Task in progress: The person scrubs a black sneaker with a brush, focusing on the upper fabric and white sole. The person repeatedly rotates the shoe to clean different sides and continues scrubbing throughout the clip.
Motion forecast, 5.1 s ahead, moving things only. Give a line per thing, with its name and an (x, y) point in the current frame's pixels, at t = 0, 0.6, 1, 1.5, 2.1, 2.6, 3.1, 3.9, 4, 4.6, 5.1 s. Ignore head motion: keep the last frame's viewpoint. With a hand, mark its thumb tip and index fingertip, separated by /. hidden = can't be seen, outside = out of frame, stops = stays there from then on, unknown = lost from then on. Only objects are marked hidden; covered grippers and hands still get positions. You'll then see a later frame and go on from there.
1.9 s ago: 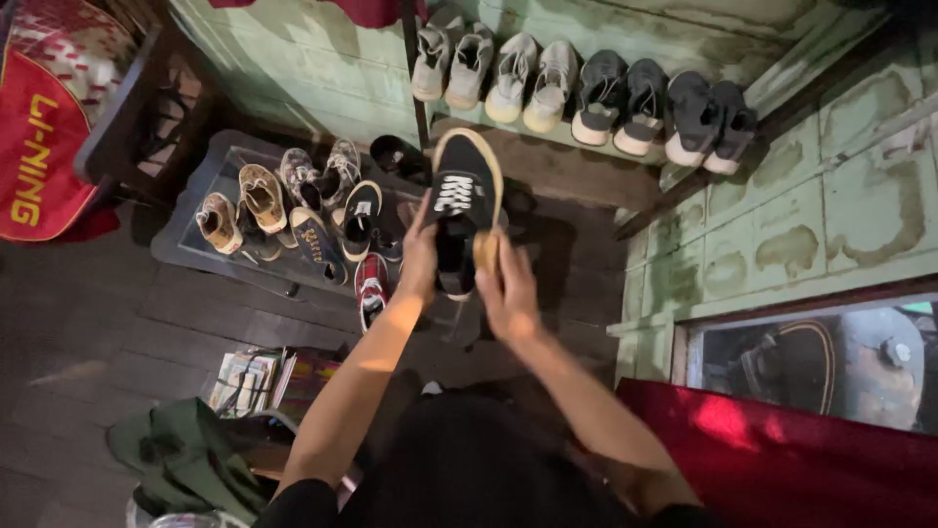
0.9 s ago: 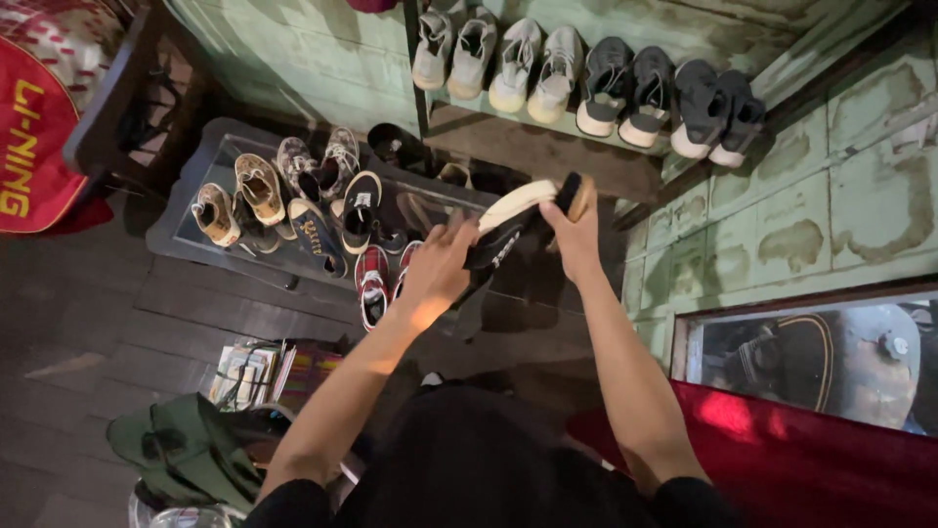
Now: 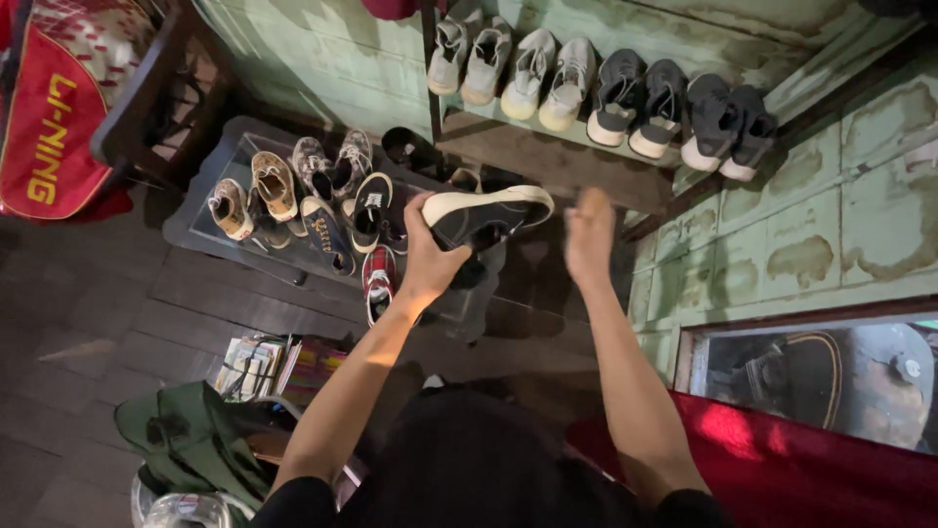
black sneaker with white laces: (487, 219) (470, 220) (455, 218) (447, 224) (446, 212) (498, 230) (530, 242) (494, 202) (477, 195) (489, 200) (532, 243)
wooden shoe brush: (591, 214) (526, 205) (507, 199) (497, 191) (466, 233) (565, 218) (591, 225) (526, 236) (513, 263) (519, 234) (573, 155)
left hand: (465, 244)/(432, 194) (451, 256)/(418, 202) (437, 254)/(404, 201) (420, 266)/(417, 232) (403, 240)/(387, 224) (456, 283)/(437, 239) (503, 252)/(519, 200) (466, 213)/(456, 174) (458, 208)/(433, 160) (471, 210)/(462, 166) (500, 251)/(521, 200)
right hand: (568, 208)/(581, 202) (514, 223)/(526, 186) (496, 218)/(509, 184) (496, 202)/(506, 168) (460, 240)/(484, 209) (530, 218)/(552, 194) (562, 226)/(576, 209) (520, 253)/(535, 214) (508, 280)/(519, 239) (513, 256)/(523, 216) (564, 171)/(579, 130)

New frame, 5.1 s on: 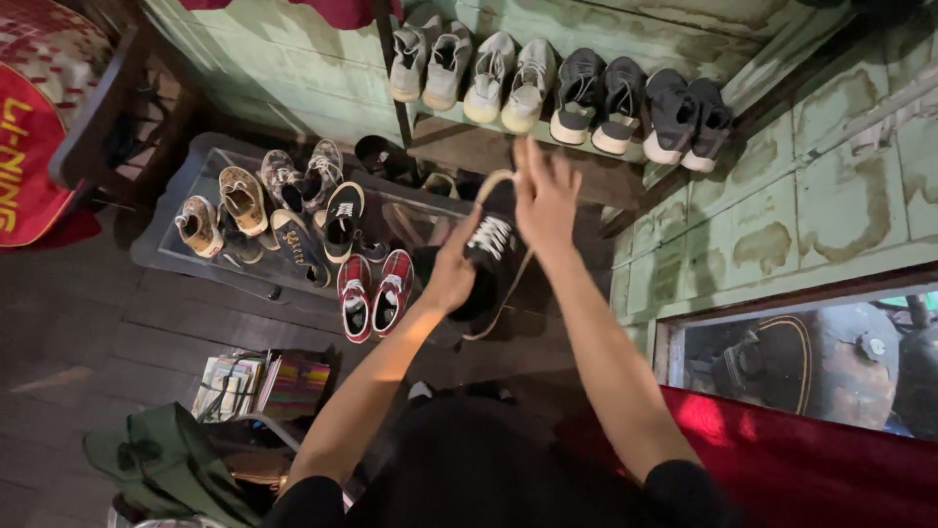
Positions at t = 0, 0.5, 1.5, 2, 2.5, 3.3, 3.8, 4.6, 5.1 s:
black sneaker with white laces: (492, 252) (427, 210) (469, 243) (458, 218) (470, 229) (460, 222) (448, 208) (483, 209) (477, 213)
wooden shoe brush: (525, 164) (474, 278) (504, 196) (463, 276) (492, 247) (490, 203) (485, 263) (500, 252) (513, 212)
left hand: (462, 262)/(478, 210) (412, 220)/(391, 188) (449, 256)/(451, 204) (436, 236)/(429, 198) (444, 230)/(452, 195) (443, 236)/(449, 205) (423, 214)/(434, 198) (463, 226)/(452, 177) (452, 232)/(444, 183)
right hand: (517, 180)/(528, 139) (470, 293)/(479, 256) (495, 214)/(500, 180) (459, 293)/(459, 256) (488, 263)/(488, 232) (487, 216)/(489, 186) (489, 278)/(494, 245) (496, 266)/(507, 232) (512, 216)/(529, 186)

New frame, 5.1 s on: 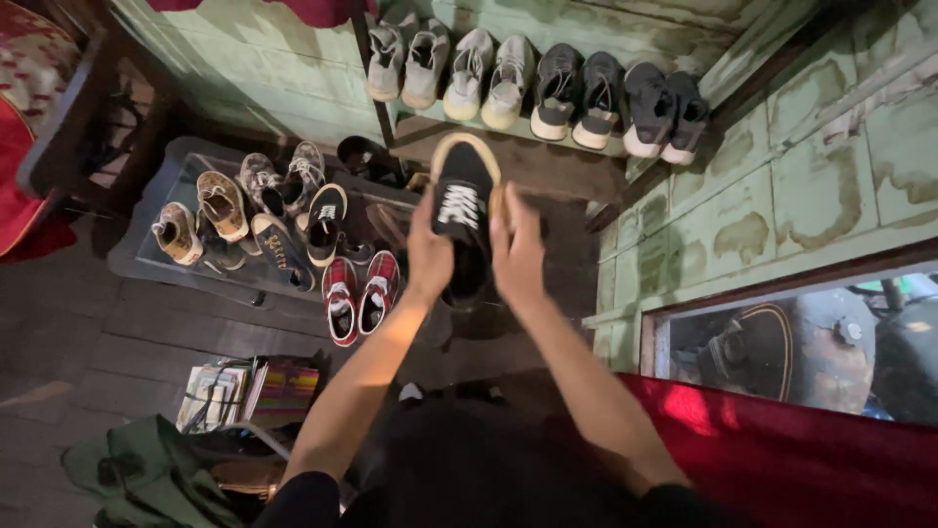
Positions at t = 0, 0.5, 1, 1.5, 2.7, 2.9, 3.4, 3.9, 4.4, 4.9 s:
black sneaker with white laces: (463, 214) (456, 193) (474, 206) (471, 242) (485, 215) (473, 212) (439, 207) (420, 215) (425, 236) (464, 270)
wooden shoe brush: (498, 213) (515, 257) (538, 241) (546, 206) (497, 212) (511, 200) (491, 192) (455, 208) (514, 219) (550, 208)
left hand: (439, 233)/(429, 184) (442, 234)/(415, 173) (465, 257)/(431, 185) (427, 272)/(433, 205) (462, 271)/(434, 233) (448, 271)/(422, 234) (413, 268)/(403, 248) (397, 280)/(376, 250) (401, 293)/(375, 239) (435, 288)/(436, 249)
right hand: (497, 217)/(513, 186) (480, 272)/(526, 235) (532, 264)/(538, 215) (548, 212)/(545, 192) (483, 241)/(510, 199) (501, 219)/(526, 192) (478, 207)/(507, 171) (442, 229)/(471, 192) (476, 223)/(523, 194) (529, 216)/(548, 196)

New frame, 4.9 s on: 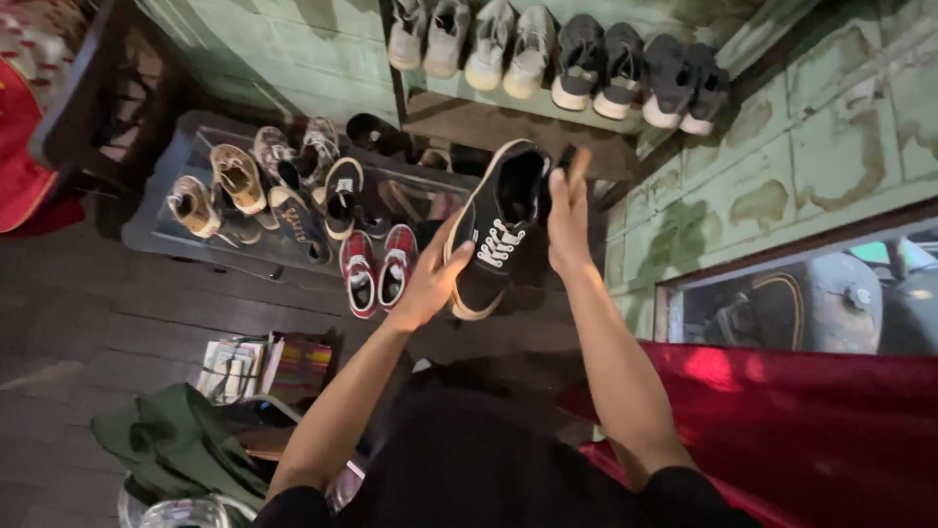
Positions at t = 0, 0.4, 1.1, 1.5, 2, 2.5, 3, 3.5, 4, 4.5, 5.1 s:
black sneaker with white laces: (495, 230) (518, 233) (507, 235) (508, 274) (506, 287) (519, 286) (531, 286) (489, 244) (458, 216) (473, 218) (509, 213)
wooden shoe brush: (573, 172) (561, 214) (532, 252) (556, 271) (536, 302) (561, 262) (604, 235) (574, 196) (505, 187) (483, 211) (540, 178)
left hand: (469, 247)/(466, 212) (495, 250)/(483, 216) (485, 250)/(470, 225) (476, 274)/(479, 256) (473, 288)/(489, 276) (490, 290)/(484, 261) (502, 293)/(497, 259) (470, 252)/(466, 213) (442, 226)/(424, 191) (458, 232)/(443, 203) (496, 225)/(480, 196)
right hand: (555, 179)/(570, 161) (562, 219)/(572, 198) (526, 275)/(541, 233) (548, 287)/(563, 246) (530, 323)/(538, 276) (559, 273)/(568, 245) (618, 236)/(613, 209) (576, 203)/(585, 177) (514, 203)/(509, 165) (499, 229)/(486, 195) (550, 195)/(547, 164)

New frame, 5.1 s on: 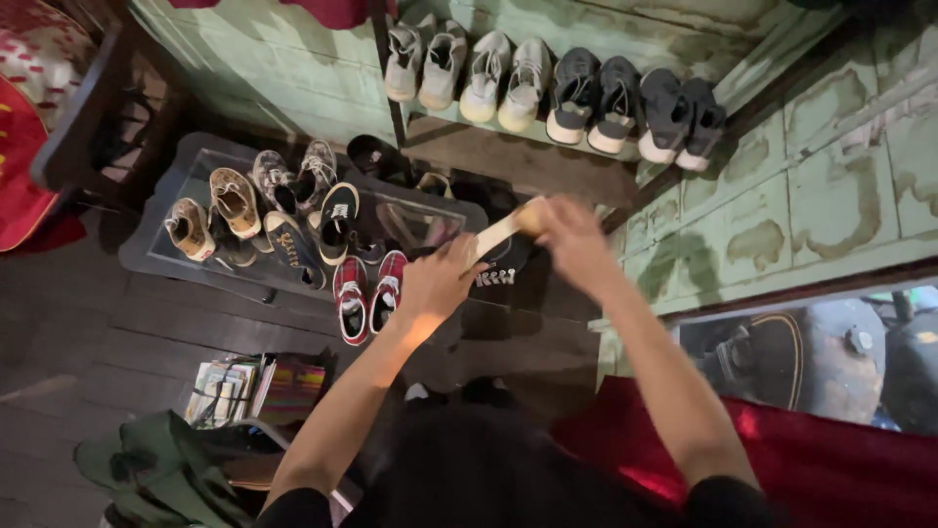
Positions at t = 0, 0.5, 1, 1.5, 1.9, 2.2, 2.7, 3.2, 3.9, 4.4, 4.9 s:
black sneaker with white laces: (498, 255) (504, 249) (497, 249) (489, 212) (480, 209) (489, 218) (498, 211) (503, 210) (485, 178) (488, 185) (501, 231)
wooden shoe brush: (532, 219) (495, 239) (543, 198) (531, 223) (499, 236) (521, 212) (491, 271) (522, 236) (562, 202) (582, 193) (591, 167)
left hand: (485, 267)/(470, 236) (486, 256)/(462, 249) (480, 259)/(455, 244) (460, 220)/(460, 202) (455, 215)/(457, 202) (463, 217)/(466, 202) (470, 215)/(464, 197) (476, 214)/(469, 193) (458, 196)/(451, 182) (480, 196)/(442, 146) (450, 221)/(456, 216)
right hand: (542, 235)/(539, 205) (506, 259)/(496, 223) (551, 216)/(536, 192) (528, 232)/(540, 207) (504, 259)/(511, 224) (525, 235)/(533, 199) (499, 293)/(489, 257) (524, 256)/(528, 224) (558, 208)/(559, 196) (549, 216)/(561, 191) (564, 198)/(570, 192)

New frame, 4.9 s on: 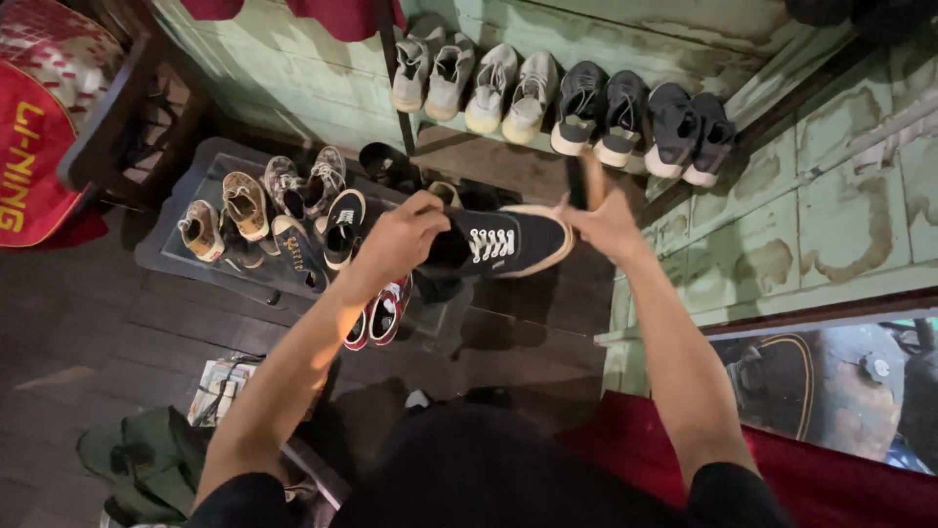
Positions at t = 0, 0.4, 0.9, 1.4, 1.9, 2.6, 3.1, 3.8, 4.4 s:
black sneaker with white laces: (491, 242) (466, 269) (469, 247) (472, 236) (456, 222) (469, 205) (445, 205) (430, 220) (467, 193)
wooden shoe brush: (586, 180) (556, 248) (562, 197) (517, 190) (486, 218) (508, 250) (465, 283) (450, 280) (504, 283)
left hand: (439, 231)/(445, 226) (424, 251)/(431, 248) (434, 246)/(443, 227) (440, 245)/(440, 223) (423, 233)/(420, 212) (451, 223)/(441, 190) (432, 225)/(426, 188) (408, 249)/(405, 198) (463, 215)/(434, 178)
right hand: (557, 211)/(565, 205) (519, 263)/(536, 241) (523, 219)/(533, 208) (505, 224)/(521, 187) (487, 239)/(511, 203) (496, 275)/(527, 248) (459, 308)/(489, 270) (449, 302)/(480, 265) (495, 308)/(513, 270)

